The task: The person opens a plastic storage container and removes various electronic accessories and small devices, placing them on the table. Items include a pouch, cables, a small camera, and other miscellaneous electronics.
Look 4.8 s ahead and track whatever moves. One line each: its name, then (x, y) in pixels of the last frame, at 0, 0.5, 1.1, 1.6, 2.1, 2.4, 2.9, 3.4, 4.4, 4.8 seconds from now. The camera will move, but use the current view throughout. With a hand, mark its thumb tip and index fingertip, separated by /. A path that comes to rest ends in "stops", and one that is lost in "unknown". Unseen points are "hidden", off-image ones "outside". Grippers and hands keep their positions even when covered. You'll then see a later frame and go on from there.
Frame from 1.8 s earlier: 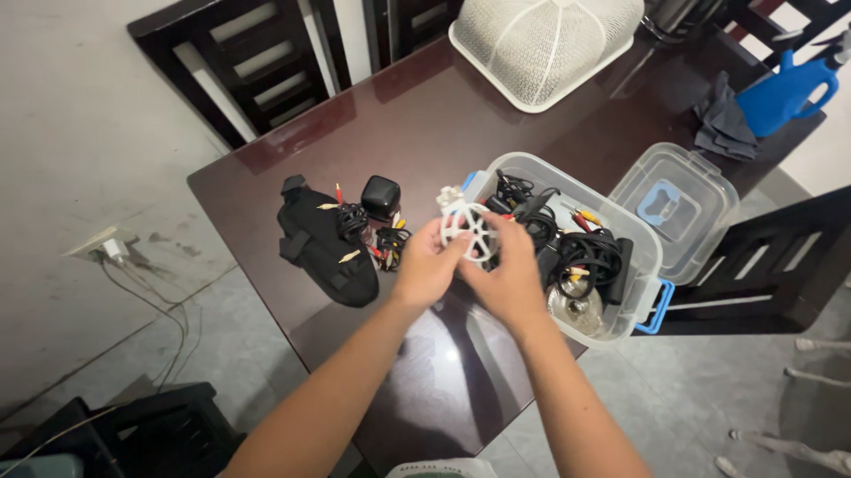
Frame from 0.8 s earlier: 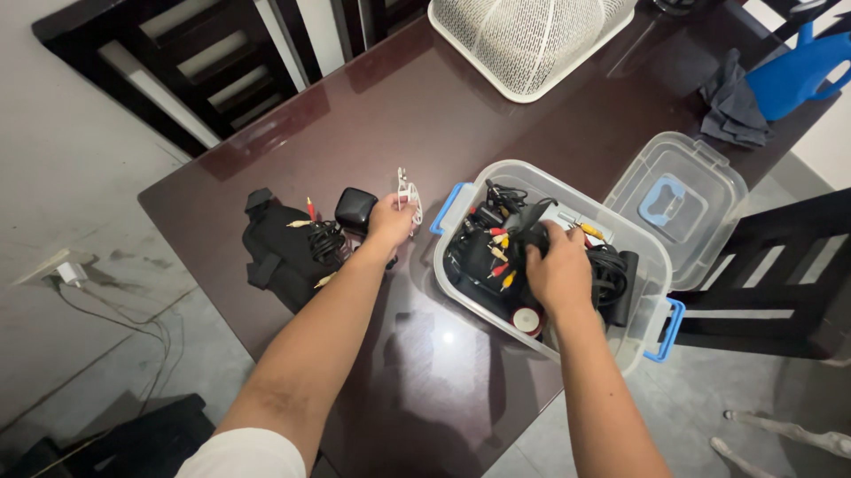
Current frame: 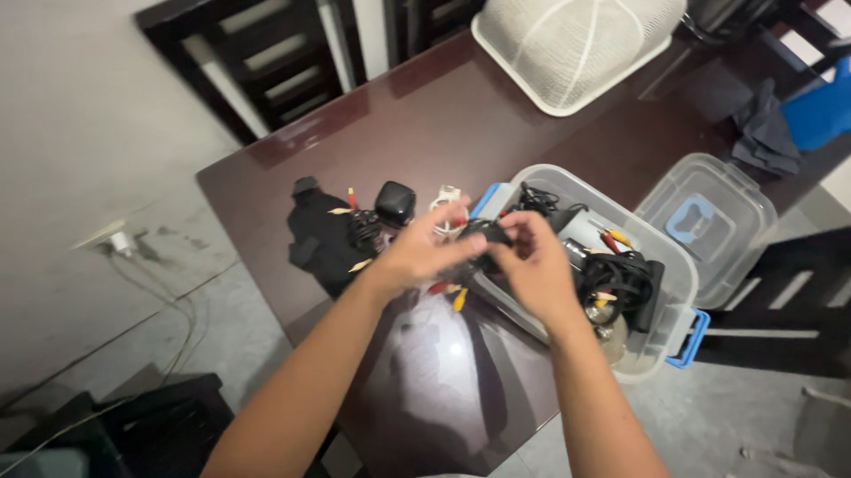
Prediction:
coiled black RCA cable: (480, 247) (370, 281) (337, 233) stops
thick black RCA cable bundle: (617, 281) (617, 281) (617, 281) (627, 274) (609, 261) (488, 262) (400, 251) (399, 247) (395, 241) (395, 241)
thin black cable bundle: (535, 202) (535, 202) (535, 202) (535, 202) (535, 202) (535, 202) (535, 202) (535, 202) (485, 247) (368, 287)
left hand: (468, 245)/(463, 211) (369, 272)/(374, 272) (335, 237)/(316, 229) (348, 241)/(306, 229) (532, 289)/(506, 237) (467, 277)/(455, 257) (383, 253)/(378, 249) (393, 255)/(379, 241) (456, 262)/(446, 235) (375, 271)/(366, 254)
right hand: (490, 245)/(499, 226) (457, 289)/(461, 267) (562, 277)/(576, 262) (608, 280)/(656, 261) (621, 252)/(628, 259) (502, 264)/(498, 262) (442, 278)/(448, 260) (541, 237)/(552, 217) (520, 252)/(518, 252) (456, 299)/(454, 289)

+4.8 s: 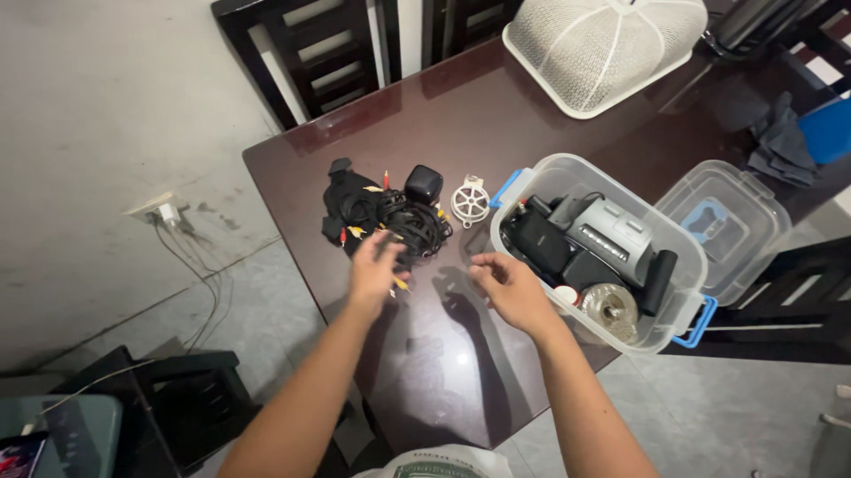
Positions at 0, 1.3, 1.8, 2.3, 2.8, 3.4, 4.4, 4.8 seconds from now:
thin black cable bundle: (391, 260) (410, 230) (410, 230) (410, 230) (410, 230) (410, 230) hidden hidden
silver-gray device with black cord: (609, 235) (624, 227) (617, 221) (624, 217) (648, 197) (666, 194) (448, 240) (448, 251)
left hand: (398, 246)/(390, 231) (509, 226)/(496, 192) (543, 245)/(530, 209) (544, 245)/(530, 210) (557, 244)/(552, 211) (579, 239)/(558, 205) (390, 224)/(392, 219) (420, 226)/(413, 219)
right hand: (474, 270)/(472, 263) (608, 252)/(656, 225) (608, 244)/(640, 214) (614, 241)/(646, 212) (636, 226)/(680, 199) (661, 225)/(711, 200) (452, 242)/(467, 243) (461, 253)/(460, 261)

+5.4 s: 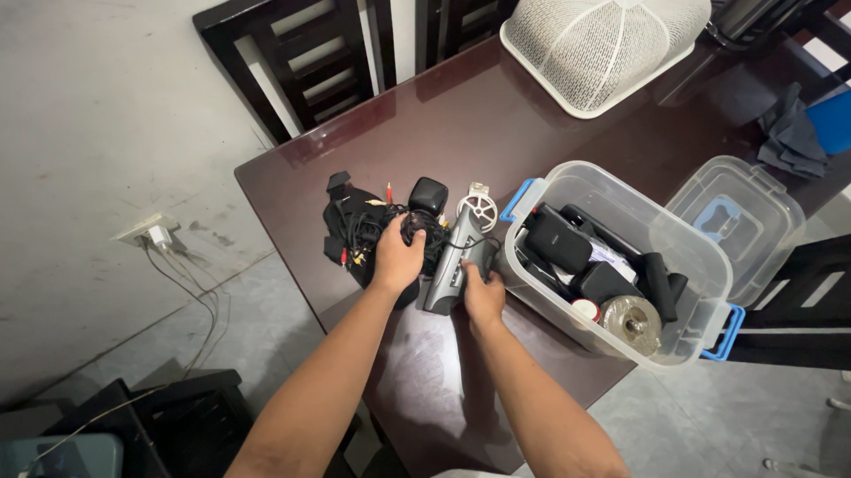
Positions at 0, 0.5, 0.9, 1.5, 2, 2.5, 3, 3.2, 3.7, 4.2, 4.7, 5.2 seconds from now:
roll of clear tape: (632, 324) (632, 324) (632, 324) (632, 324) (629, 314) (610, 272) (400, 235) (373, 227) (366, 208) (354, 235) (354, 291) (384, 279)
left hand: (421, 231)/(408, 216) (419, 239)/(394, 215) (442, 241)/(419, 215) (613, 293)/(610, 269) (636, 315)/(625, 296) (618, 270)/(604, 254) (390, 242)/(398, 238) (360, 235)/(368, 235) (366, 215)/(370, 229) (349, 253)/(357, 253) (344, 306)/(352, 308) (375, 286)/(378, 298)
right hand: (466, 262)/(473, 268) (467, 262)/(486, 270) (482, 288)/(499, 298) (651, 310)/(658, 286) (649, 319)/(652, 300) (632, 267)/(632, 253) (515, 258)/(511, 244) (491, 266)/(488, 251) (498, 269)/(498, 255) (502, 271)/(501, 260) (501, 280)/(500, 270) (525, 279)/(521, 270)

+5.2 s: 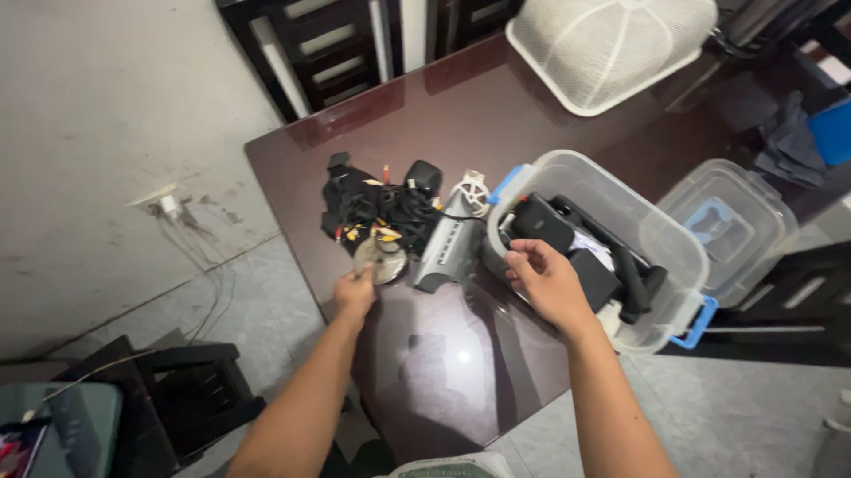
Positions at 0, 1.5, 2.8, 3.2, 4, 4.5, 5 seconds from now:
small black zip case: (543, 226) (554, 214) (435, 208) (325, 258) (344, 268) stops
black rectangular power adapter: (592, 279) (605, 249) (568, 241) (432, 261) (409, 239) (360, 202) (311, 202)
left hand: (371, 264)/(373, 277) (582, 244)/(546, 192) (407, 175)/(456, 194) (315, 228)/(337, 243) (351, 253)/(319, 264) (352, 202)/(355, 198) (299, 196)/(300, 191)
right hand: (512, 256)/(509, 248) (589, 261)/(621, 245) (603, 211)/(547, 199) (447, 244)/(427, 248) (396, 249)/(422, 217) (366, 235)/(405, 196) (421, 220)/(440, 202)

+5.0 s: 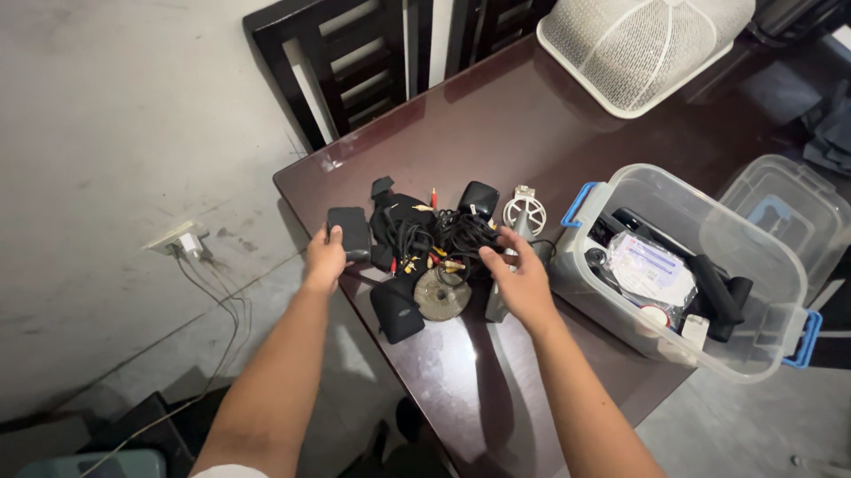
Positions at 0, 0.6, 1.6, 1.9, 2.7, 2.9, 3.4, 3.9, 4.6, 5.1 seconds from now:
black rectangular power adapter: (348, 232) (359, 215) (335, 221) stops
clear plastic packet with white label: (650, 271) (650, 271) (673, 267) (676, 265) (687, 250) (681, 254) (686, 248) (663, 235) (407, 189) (395, 214)
left hand: (336, 228)/(335, 221) (371, 202)/(348, 193) (652, 280)/(633, 250) (654, 266)/(624, 233) (676, 226)/(668, 230) (676, 245)/(668, 249) (669, 232)/(663, 239) (653, 241)/(650, 230) (409, 194)/(406, 183) (408, 231)/(396, 241)
right hand: (484, 252)/(498, 230) (555, 255)/(558, 240) (720, 307)/(723, 296) (712, 301)/(711, 289) (725, 252)/(701, 243) (722, 247)/(698, 242) (712, 250)/(693, 248) (698, 243)/(679, 233) (628, 229)/(601, 225) (624, 231)/(600, 232)

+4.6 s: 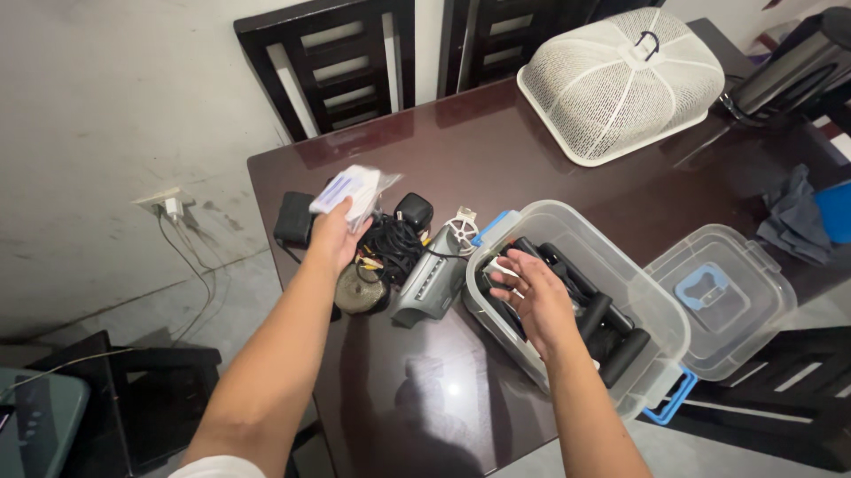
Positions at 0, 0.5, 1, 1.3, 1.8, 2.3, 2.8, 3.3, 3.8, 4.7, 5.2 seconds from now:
clear plastic packet with white label: (352, 194) (346, 218) (342, 216) (344, 207) (351, 217) stops
black wired computer mouse: hidden hidden (495, 299) (495, 299) (503, 302) (511, 305) (518, 308) (529, 300) (602, 257) (601, 246) (473, 207)
left hand: (349, 198)/(353, 189) (352, 234)/(344, 243) (345, 230)/(296, 234) (363, 212)/(323, 208) (520, 304)/(520, 296) (523, 334)/(507, 273) (528, 306)/(514, 280) (552, 266)/(536, 265) (545, 307)/(554, 297) (507, 257)/(528, 255) (390, 201)/(402, 194)
right hand: (527, 259)/(510, 254) (524, 262)/(508, 260) (540, 263)/(525, 261) (570, 270)/(556, 267) (564, 322)/(573, 308) (539, 341)/(541, 317) (537, 335)/(543, 322) (536, 308)/(539, 296) (618, 269)/(605, 258) (618, 254)/(613, 232) (486, 215)/(507, 200)

